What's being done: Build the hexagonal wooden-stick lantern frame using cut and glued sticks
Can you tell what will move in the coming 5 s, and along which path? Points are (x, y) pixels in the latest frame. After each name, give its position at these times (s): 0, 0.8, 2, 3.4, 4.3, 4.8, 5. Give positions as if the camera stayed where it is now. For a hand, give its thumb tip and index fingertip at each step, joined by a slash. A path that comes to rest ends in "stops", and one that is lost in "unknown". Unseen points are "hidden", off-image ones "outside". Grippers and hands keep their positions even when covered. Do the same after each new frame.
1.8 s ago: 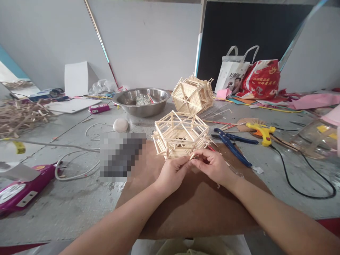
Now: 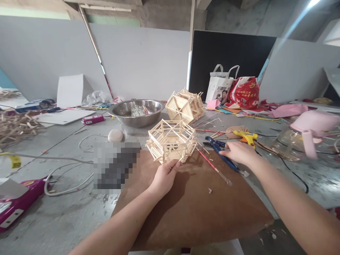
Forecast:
blue ratchet cutter: (218, 147) (236, 135) (206, 152) (192, 168) (215, 169) (214, 161) (211, 164)
short wooden stick: (179, 161) (182, 160) (185, 161) (181, 162) (180, 162) (185, 166) (189, 171)
left hand: (180, 164)/(182, 170) (182, 164)/(181, 171) (185, 166)/(183, 177) (181, 169)/(182, 176) (179, 167)/(181, 173) (181, 170)/(186, 172) (185, 174)/(191, 171)
right hand: (220, 151)/(226, 152) (247, 152)/(246, 152) (214, 185)/(195, 158) (204, 182)/(194, 161) (236, 167)/(217, 155) (233, 158)/(214, 149) (230, 160)/(212, 151)

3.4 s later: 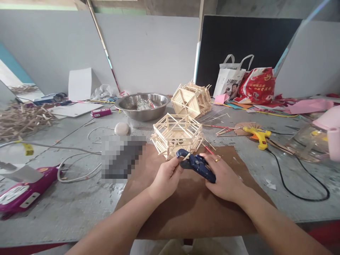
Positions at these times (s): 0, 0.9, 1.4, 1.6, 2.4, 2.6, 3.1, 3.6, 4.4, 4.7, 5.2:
blue ratchet cutter: (197, 164) (221, 167) (219, 158) (216, 161) (209, 165) (209, 166) (209, 159) (201, 164) (201, 166) (228, 162) (230, 162)
short wooden stick: (186, 157) (185, 157) (189, 161) (194, 166) (197, 177) (197, 178) (189, 156) (190, 156) (191, 155) (215, 150) (213, 150)
left hand: (185, 164)/(186, 171) (183, 162)/(185, 168) (185, 165)/(191, 167) (189, 169)/(196, 167) (190, 180)/(198, 166) (191, 180)/(196, 169) (185, 162)/(186, 168) (187, 161)/(183, 173) (190, 161)/(191, 169) (212, 160)/(213, 160) (209, 162)/(206, 159)
right hand: (209, 178)/(200, 157) (245, 165)/(224, 152) (242, 155)/(221, 145) (238, 157)/(219, 147) (232, 163)/(212, 150) (232, 164)/(211, 151) (227, 173)/(212, 149) (220, 178)/(203, 158) (218, 182)/(204, 165) (233, 178)/(223, 166) (232, 175)/(226, 171)

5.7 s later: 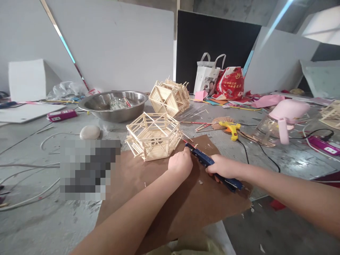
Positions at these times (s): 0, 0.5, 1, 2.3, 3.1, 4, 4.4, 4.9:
left hand: (187, 155)/(187, 156) (185, 158)/(187, 157) (184, 157)/(187, 157) (189, 151)/(190, 155) stops
right hand: (209, 172)/(210, 173) (209, 172)/(210, 172) (208, 171)/(209, 171) (209, 175)/(207, 170) (215, 176)/(206, 171) (210, 174)/(210, 171) (209, 174)/(211, 173) (210, 168)/(209, 165)

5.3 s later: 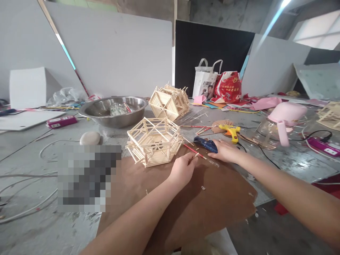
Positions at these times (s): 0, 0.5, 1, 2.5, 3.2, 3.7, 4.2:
short wooden stick: (195, 155) (194, 152) (194, 153) (202, 168) (203, 168) (200, 169) (197, 175)
short wooden stick: hidden hidden hidden hidden hidden (196, 112) (173, 152)
left hand: (197, 158)/(198, 163) (195, 155)/(197, 159) (196, 155)/(198, 157) (196, 168)/(197, 174) (199, 173)/(198, 175) (196, 170)/(195, 172) (178, 166)/(179, 164)
right hand: (208, 154)/(212, 143) (204, 152)/(202, 146) (198, 151)/(198, 153) unknown

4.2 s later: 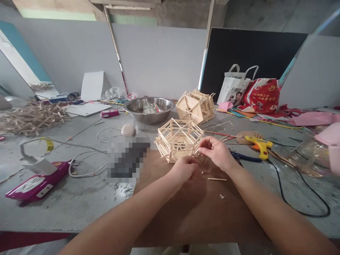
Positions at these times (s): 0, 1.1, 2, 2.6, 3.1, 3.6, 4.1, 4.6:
blue ratchet cutter: (239, 157) (239, 157) (239, 157) (239, 157) (239, 157) (239, 157) (232, 158) (251, 124)
short wooden stick: (197, 152) (183, 151) (186, 156) (187, 155) (191, 156) (194, 156) (197, 161) (199, 166)
left hand: (199, 166)/(200, 165) (180, 155)/(182, 160) (186, 154)/(186, 158) (186, 153)/(186, 156) (191, 155)/(189, 163) (195, 159)/(191, 165) (198, 163)/(195, 168) (198, 167)/(198, 172)
right hand: (198, 149)/(200, 146) (192, 162)/(187, 147) (189, 159)/(184, 159) (191, 159)/(186, 158) (194, 156)/(193, 157) (202, 152)/(200, 154) (238, 167)/(241, 169) (245, 140)/(250, 145)

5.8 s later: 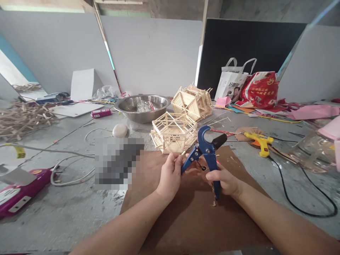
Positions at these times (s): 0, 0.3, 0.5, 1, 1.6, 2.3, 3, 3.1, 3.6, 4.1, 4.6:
blue ratchet cutter: (207, 151) (206, 151) (217, 149) (196, 158) stops
right hand: (206, 175)/(192, 161) (203, 180)/(192, 159) (206, 172)/(198, 154) (206, 169)/(199, 152) (206, 171)/(198, 154) (206, 171)/(198, 154) (206, 171)/(200, 159) (206, 171)/(200, 160) (206, 171)/(202, 164) (204, 171)/(199, 156) (205, 171)/(197, 153)

